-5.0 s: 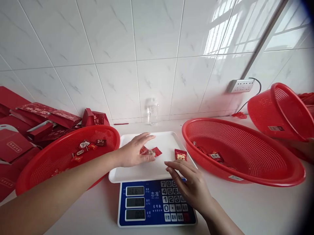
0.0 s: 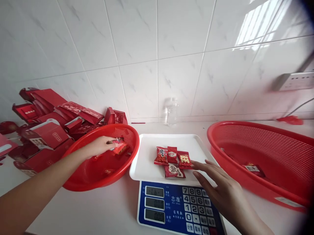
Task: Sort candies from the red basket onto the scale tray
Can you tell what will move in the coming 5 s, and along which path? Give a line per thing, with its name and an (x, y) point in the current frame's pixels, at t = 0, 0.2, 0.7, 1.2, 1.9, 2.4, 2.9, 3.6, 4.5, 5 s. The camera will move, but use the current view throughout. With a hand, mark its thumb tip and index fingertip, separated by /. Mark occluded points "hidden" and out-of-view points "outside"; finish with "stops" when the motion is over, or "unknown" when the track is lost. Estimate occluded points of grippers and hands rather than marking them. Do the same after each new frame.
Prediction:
small red candy with white oval: (172, 155) (172, 155) hidden hidden hidden hidden hidden hidden (174, 147) (169, 146)
orange-red candy packet: (120, 148) (134, 137) (169, 150) (172, 146) stops
magenta candy with gold end: (114, 141) (127, 131) (165, 135) (173, 172) (172, 164) (166, 151) (152, 146) hidden hidden (155, 164)
left hand: (120, 145)/(121, 145) (133, 134)/(133, 137) (170, 137)/(168, 141) (184, 177)/(184, 181) (170, 154)/(169, 173) (164, 144)/(161, 156) (149, 145)/(147, 152) (162, 163)/(172, 153) (172, 152)/(171, 155) (171, 148)/(168, 146)
right hand: (197, 172)/(191, 166) (198, 171)/(191, 165) (201, 170)/(192, 164) (206, 174)/(198, 170) (182, 165)/(179, 181) (174, 146)/(180, 161) (185, 161)/(180, 151) (182, 161)/(175, 153) (178, 145)/(176, 145) (173, 151)/(179, 155)

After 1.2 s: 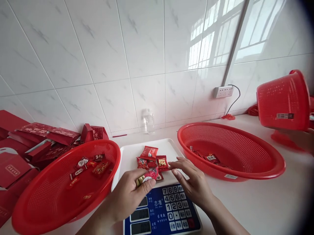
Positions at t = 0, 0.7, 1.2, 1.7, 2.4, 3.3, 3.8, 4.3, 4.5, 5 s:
red candy packet with yellow characters: (162, 163) (162, 163) (162, 163) (162, 163) (162, 163) (162, 163) (162, 163) (162, 163) (163, 165) (154, 152)
small red candy with white oval: hidden hidden hidden hidden hidden (149, 154) (145, 154) (139, 152) stops
magenta candy with gold end: (148, 176) (141, 168) (139, 158) (132, 157) hidden hidden (133, 172) stops
left hand: (155, 177)/(158, 181) (139, 159)/(142, 177) (136, 152)/(136, 164) (128, 156)/(128, 163) (142, 171)/(150, 160) (147, 158)/(147, 161) (144, 155)/(143, 153) (142, 152)/(139, 149) (142, 152)/(140, 148) (140, 150)/(142, 147)
right hand: (173, 171)/(168, 169) (145, 166)/(146, 181) (144, 152)/(152, 165) (160, 164)/(156, 156) (159, 165)/(153, 159) (151, 150)/(150, 151) (147, 157)/(153, 160) (166, 162)/(162, 154) (165, 165)/(158, 156) (159, 151)/(158, 148)

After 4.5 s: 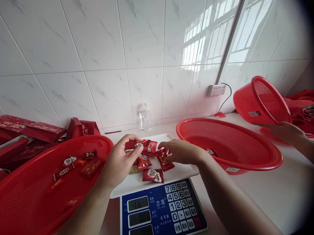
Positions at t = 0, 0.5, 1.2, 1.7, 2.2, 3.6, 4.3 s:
red candy packet with yellow characters: (165, 160) (156, 145) (148, 149) (146, 152) (148, 151) (158, 167) (156, 167)
left hand: (143, 144)/(141, 141) (141, 144)/(142, 141) (149, 147)/(153, 149) (147, 144)/(149, 145) (135, 144)/(137, 161) (143, 169)/(150, 176) (140, 158)/(145, 169)
right hand: (166, 160)/(158, 151) (162, 144)/(160, 141) (150, 150)/(152, 151) (152, 148)/(152, 148) (157, 148)/(163, 148) (156, 169)/(155, 165) (160, 151)/(154, 161)

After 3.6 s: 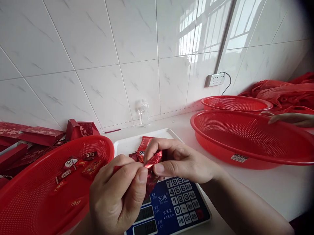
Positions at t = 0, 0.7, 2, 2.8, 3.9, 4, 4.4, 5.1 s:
red candy packet with yellow characters: (153, 167) (152, 166) (161, 159) stops
red candy packet with black calligraphy: (142, 161) (142, 161) (142, 161) hidden (146, 160) (147, 156) (143, 149) (146, 141)
left hand: (138, 169)/(146, 175) (135, 157)/(141, 168) (144, 154)/(147, 149) (143, 159)/(150, 156) (139, 160)/(143, 166) (138, 157)/(141, 163) (146, 149)/(147, 145) (147, 148)/(148, 142)
right hand: (152, 168)/(151, 164) (155, 149)/(151, 159) (158, 149)/(157, 150) (162, 148)/(158, 152) (151, 161)/(144, 159) (149, 161)/(144, 158) (147, 156)/(147, 157) (148, 142)/(148, 143)

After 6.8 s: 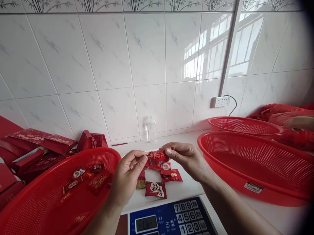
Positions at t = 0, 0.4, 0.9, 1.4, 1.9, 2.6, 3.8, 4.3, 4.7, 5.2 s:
red candy packet with black calligraphy: (157, 159) (155, 159) (150, 156) (152, 156) (154, 162) (155, 168) (158, 159) (154, 174) stops
left hand: (147, 155)/(148, 156) (142, 154)/(144, 157) (138, 147)/(146, 147) (147, 157)/(142, 144) (151, 159)/(153, 158) (141, 155)/(143, 164) (139, 151)/(149, 159) (153, 167)/(154, 160) (162, 190)/(161, 172) (158, 188)/(158, 168)
right hand: (164, 151)/(159, 154) (163, 153)/(156, 156) (163, 158)/(152, 151) (161, 151)/(158, 151) (160, 155)/(168, 164) (163, 156)/(172, 171) (161, 160)/(168, 170) (160, 168)/(170, 179) (164, 167)/(155, 164) (168, 174)/(158, 167)

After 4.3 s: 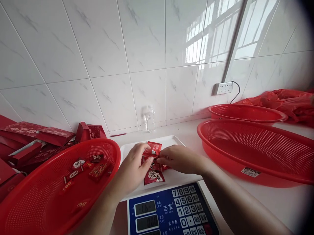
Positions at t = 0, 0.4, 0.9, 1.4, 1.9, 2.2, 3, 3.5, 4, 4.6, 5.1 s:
red candy packet with white label: (154, 176) (154, 176) (154, 176) (154, 176) (154, 176) (154, 176) (154, 176) (154, 176) (148, 179) (155, 173) (214, 135)
red candy packet with yellow characters: (171, 166) (171, 166) (169, 161) (166, 162) (199, 153) hidden hidden hidden hidden hidden hidden
small red candy with white oval: (163, 156) (163, 156) (163, 156) (163, 156) (163, 156) (163, 156) (162, 150) (148, 176) (232, 144) hidden hidden
magenta candy with gold end: hidden hidden hidden hidden hidden hidden (132, 152) (140, 175) hidden hidden hidden
left hand: (150, 157)/(152, 150) (160, 178)/(159, 161) (156, 176)/(157, 157) (151, 180)/(151, 155) (133, 174)/(149, 157) (126, 170)/(145, 153) (138, 153)/(143, 138) (151, 165)/(157, 148) (151, 178)/(153, 175) (150, 169)/(157, 174) (149, 174)/(153, 159)
right hand: (158, 157)/(168, 167) (162, 156)/(153, 153) (166, 162)/(157, 156) (170, 169)/(153, 153) (198, 156)/(189, 142) (218, 143)/(211, 135) (172, 145)/(169, 148) (161, 168)/(157, 172) (228, 135)/(230, 144) (157, 177)/(154, 173) (218, 136)/(219, 141)

